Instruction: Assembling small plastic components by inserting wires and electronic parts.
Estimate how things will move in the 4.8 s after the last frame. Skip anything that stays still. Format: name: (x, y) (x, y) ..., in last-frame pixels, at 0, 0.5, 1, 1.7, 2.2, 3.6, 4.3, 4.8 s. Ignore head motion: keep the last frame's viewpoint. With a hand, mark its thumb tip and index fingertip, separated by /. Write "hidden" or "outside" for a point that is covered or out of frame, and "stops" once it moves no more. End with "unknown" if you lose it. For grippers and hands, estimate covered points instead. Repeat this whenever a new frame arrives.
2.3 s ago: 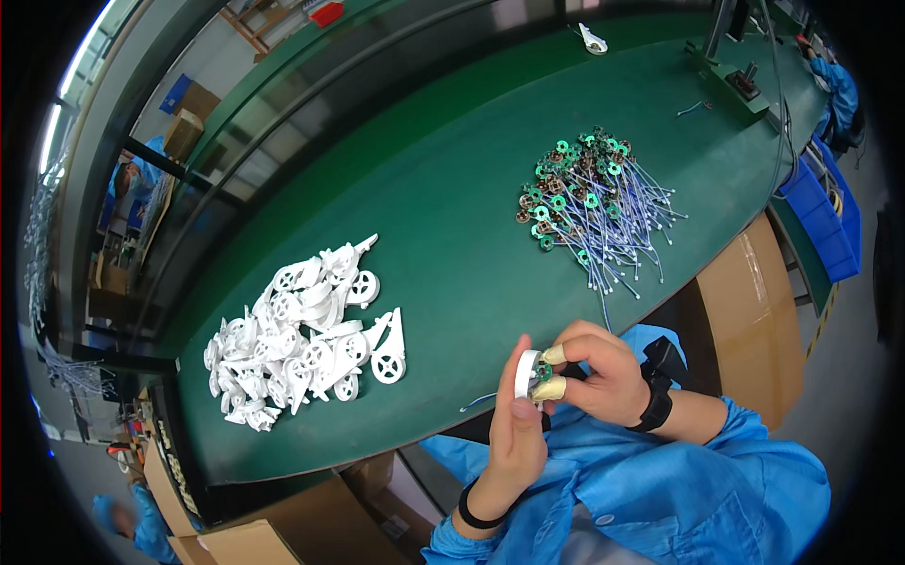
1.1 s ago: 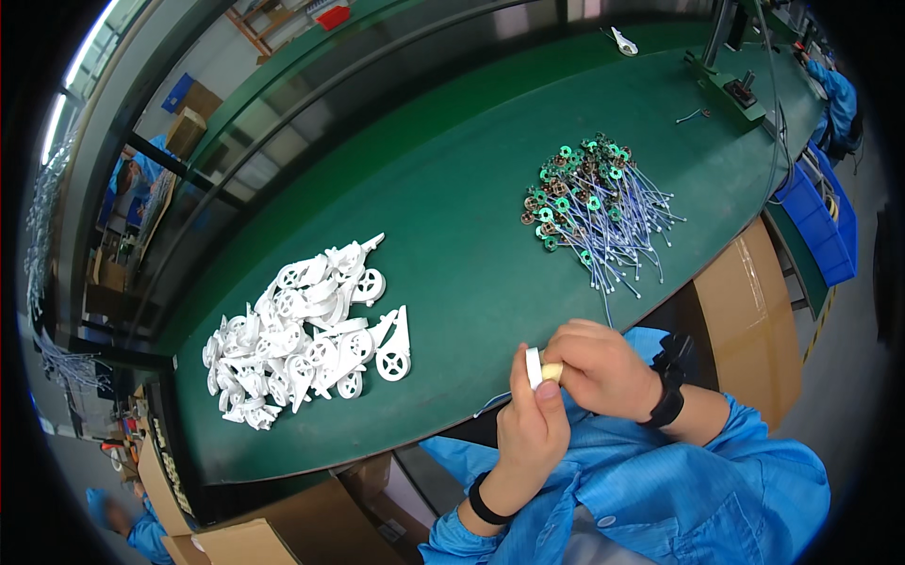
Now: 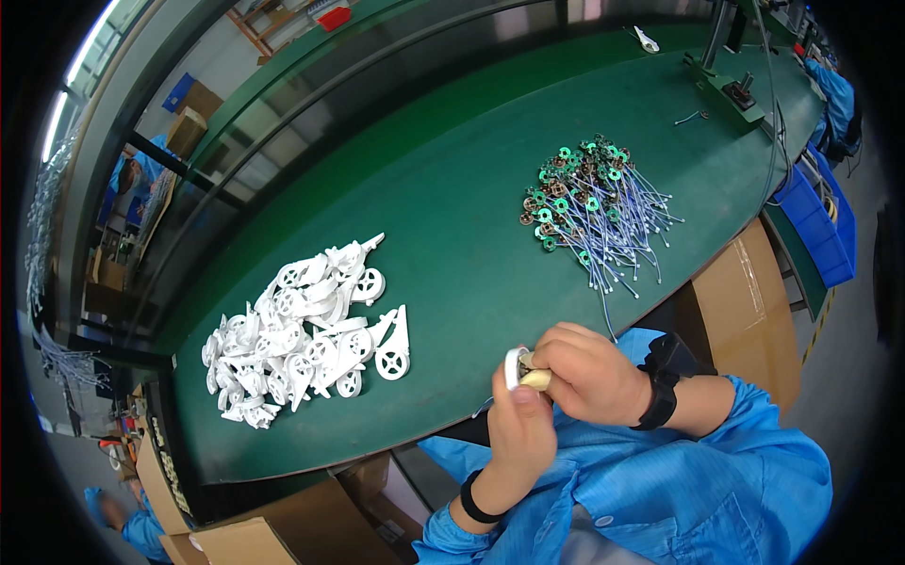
white plastic wheel housing: (518, 370) (507, 375) (506, 361) (604, 27) stops
white plastic wheel housing: (392, 353) (392, 353) (392, 353) (394, 350) (422, 353) (507, 381) (502, 378) (512, 375)
round green circuit board with wire: (526, 367) (509, 366) (519, 356) (493, 79) (493, 79) hidden hidden hidden
round green circuit board with wire: hidden hidden hidden hidden (577, 168) (546, 369) (520, 371) (524, 373)
left hand: (519, 387)/(521, 350) (468, 372)/(537, 371) (494, 375)/(523, 345) (414, 365)/(392, 341) (438, 367)/(426, 346) (524, 402)/(476, 343) (530, 391)/(481, 344) (522, 397)/(493, 345)
right hand: (544, 377)/(538, 367) (535, 376)/(518, 358) (533, 361)/(524, 347) (580, 153)/(579, 140) (583, 178)/(579, 162) (547, 384)/(550, 358) (539, 376)/(522, 365) (543, 367)/(535, 365)

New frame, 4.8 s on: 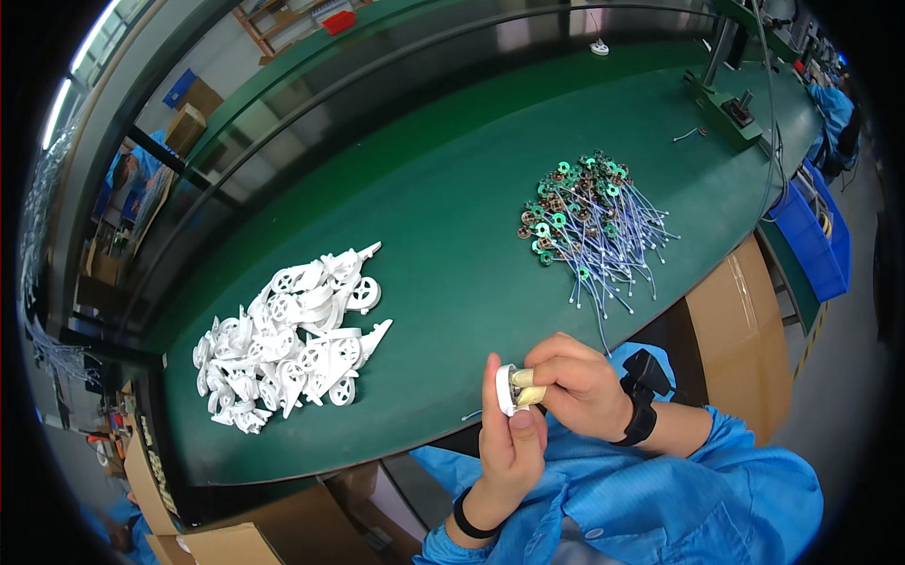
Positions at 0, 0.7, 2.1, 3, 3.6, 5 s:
white plastic wheel housing: (506, 390) (514, 385) (456, 276) (527, 49) stops
white plastic wheel housing: (334, 356) (334, 356) (334, 356) (339, 349) (480, 370) (495, 377)
round green circuit board with wire: (518, 387) (521, 384) (486, 244) hidden hidden hidden
round green circuit board with wire: hidden hidden hidden (544, 191) (640, 233) (505, 379)
left hand: (515, 411)/(486, 359) (520, 406)/(492, 360) (451, 393)/(443, 353) (364, 354)/(344, 346) (440, 366)/(486, 343) (504, 400)/(487, 352)
right hand: (536, 381)/(528, 379) (535, 377)/(528, 379) (496, 256)/(492, 239) (557, 192)/(553, 183) (650, 241)/(641, 213) (529, 378)/(514, 372)

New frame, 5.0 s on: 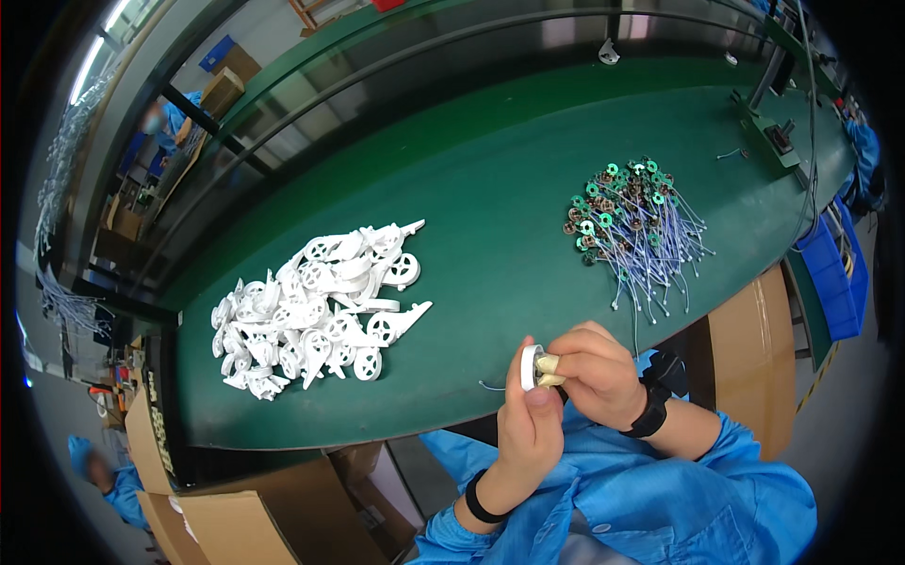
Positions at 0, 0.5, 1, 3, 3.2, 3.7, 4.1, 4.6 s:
white plastic wheel housing: (529, 367) (530, 372) (524, 380) (594, 62) stops
white plastic wheel housing: hidden hidden hidden hidden (342, 269) (404, 296) (493, 368) (489, 378)
round green circuit board with wire: (539, 370) (544, 373) (526, 373) (600, 65) stops
round green circuit board with wire: hidden hidden hidden (655, 179) (716, 195) (721, 248) (664, 316) (589, 359)
left hand: (538, 391)/(522, 342) (537, 395)/(526, 343) (483, 376)/(549, 371) (394, 293)/(388, 282) (352, 281)/(344, 269) (363, 296)/(371, 273) (447, 344)/(500, 330) (448, 372)/(496, 341)
right hand: (561, 372)/(549, 365) (555, 374)/(548, 367) (547, 378)/(537, 362) (668, 188)/(661, 178) (723, 200)/(721, 187) (730, 259)/(720, 228) (669, 339)/(673, 293) (590, 382)/(592, 345)

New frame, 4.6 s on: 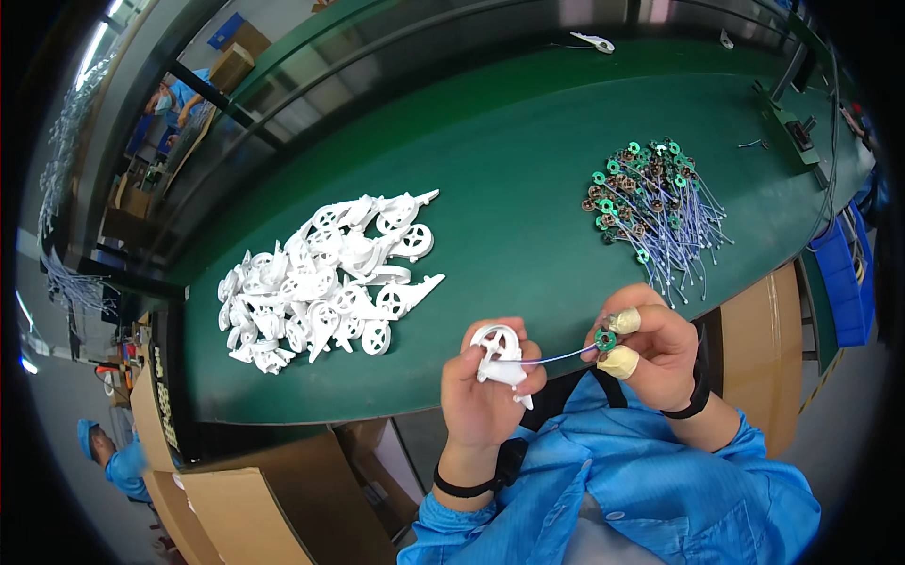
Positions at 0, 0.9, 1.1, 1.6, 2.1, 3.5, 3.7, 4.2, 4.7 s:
white plastic wheel housing: (501, 356) (574, 338) (577, 337) (583, 340) (579, 347) (573, 353) (577, 357) (572, 358) (526, 365)
round green circuit board with wire: (605, 340) (577, 343) (577, 342) (579, 343) (568, 344) (568, 342) (573, 347) (574, 357) (539, 331)
left hand: (458, 348)/(509, 317) (559, 364)/(554, 310) (569, 362)/(561, 311) (582, 361)/(565, 322) (552, 356)/(572, 334) (519, 346)/(580, 324) (533, 355)/(576, 325) (575, 374)/(554, 327) (493, 357)/(524, 337)
right hand: (604, 364)/(610, 326) (588, 352)/(583, 336) (597, 346)/(586, 336) (599, 347)/(591, 337) (588, 350)/(578, 342) (598, 359)/(590, 337) (595, 362)/(590, 342) (588, 363)/(584, 351) (544, 355)/(533, 318)

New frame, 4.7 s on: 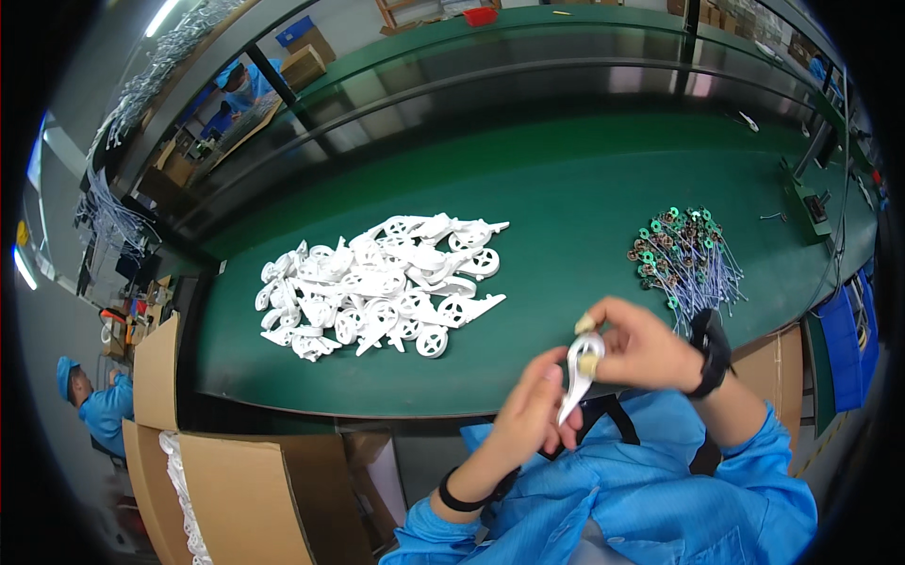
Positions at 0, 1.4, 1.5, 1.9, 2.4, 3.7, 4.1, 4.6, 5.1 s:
white plastic wheel housing: (581, 367) (769, 116) stops
white plastic wheel housing: hidden (428, 299) (433, 296) (550, 338) (593, 368) (592, 375) (591, 370) (572, 375) (576, 375)
round green circuit board with wire: hidden (748, 242) (756, 265) (720, 320) (666, 362) (596, 382) (596, 374) (573, 369) (581, 376)
left hand: (545, 367)/(568, 358) (411, 323)/(394, 297) (408, 323)/(400, 294) (533, 369)/(513, 320) (574, 371)/(596, 341) (580, 392)/(580, 357) (583, 386)/(582, 356) (535, 368)/(582, 353) (586, 390)/(582, 365)
right hand: (589, 369)/(582, 338) (749, 255)/(754, 236) (758, 274)/(763, 253) (724, 335)/(726, 308) (664, 385)/(681, 349) (607, 383)/(610, 379) (603, 374)/(609, 375) (595, 383)/(585, 367) (592, 380)/(592, 372)

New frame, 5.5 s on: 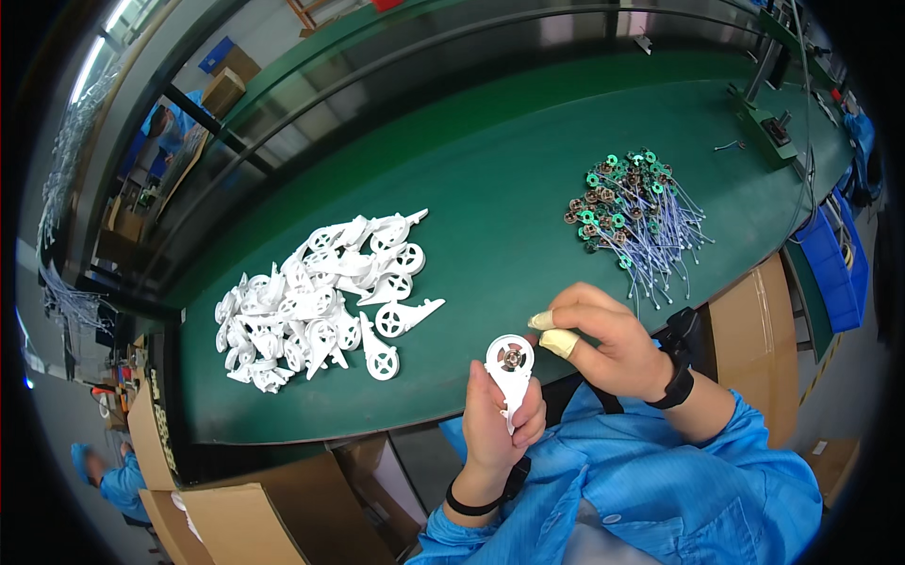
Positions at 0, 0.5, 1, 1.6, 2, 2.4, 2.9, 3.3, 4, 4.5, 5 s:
white plastic wheel housing: (511, 369) (508, 358) (470, 371) (512, 27) stops
white plastic wheel housing: (379, 355) (379, 355) (379, 355) (378, 353) (384, 372) (500, 356) (530, 337) (535, 344) (552, 342) (551, 353) (547, 355)
round green circuit board with wire: (511, 356) (510, 357) (473, 357) hidden hidden hidden hidden hidden hidden hidden hidden
round green circuit board with wire: hidden hidden hidden hidden hidden (698, 143) (646, 318) (601, 322) (563, 346) (562, 351) (557, 354)
left hand: (467, 359)/(533, 364) (505, 368)/(516, 342) (454, 372)/(483, 349) (399, 362)/(358, 355) (406, 379)/(365, 358) (512, 378)/(478, 315) (490, 336)/(512, 299) (503, 351)/(519, 305) (551, 362)/(549, 321) (578, 365)/(544, 334) (565, 365)/(551, 340)
right hand: (553, 343)/(539, 325) (531, 365)/(515, 361) (483, 374)/(476, 346) (604, 172)/(591, 161) (594, 179)/(590, 177) (704, 150)/(704, 138) (654, 335)/(664, 299) (605, 343)/(610, 307) (573, 351)/(572, 340) (569, 354)/(572, 348) (568, 355)/(566, 353)

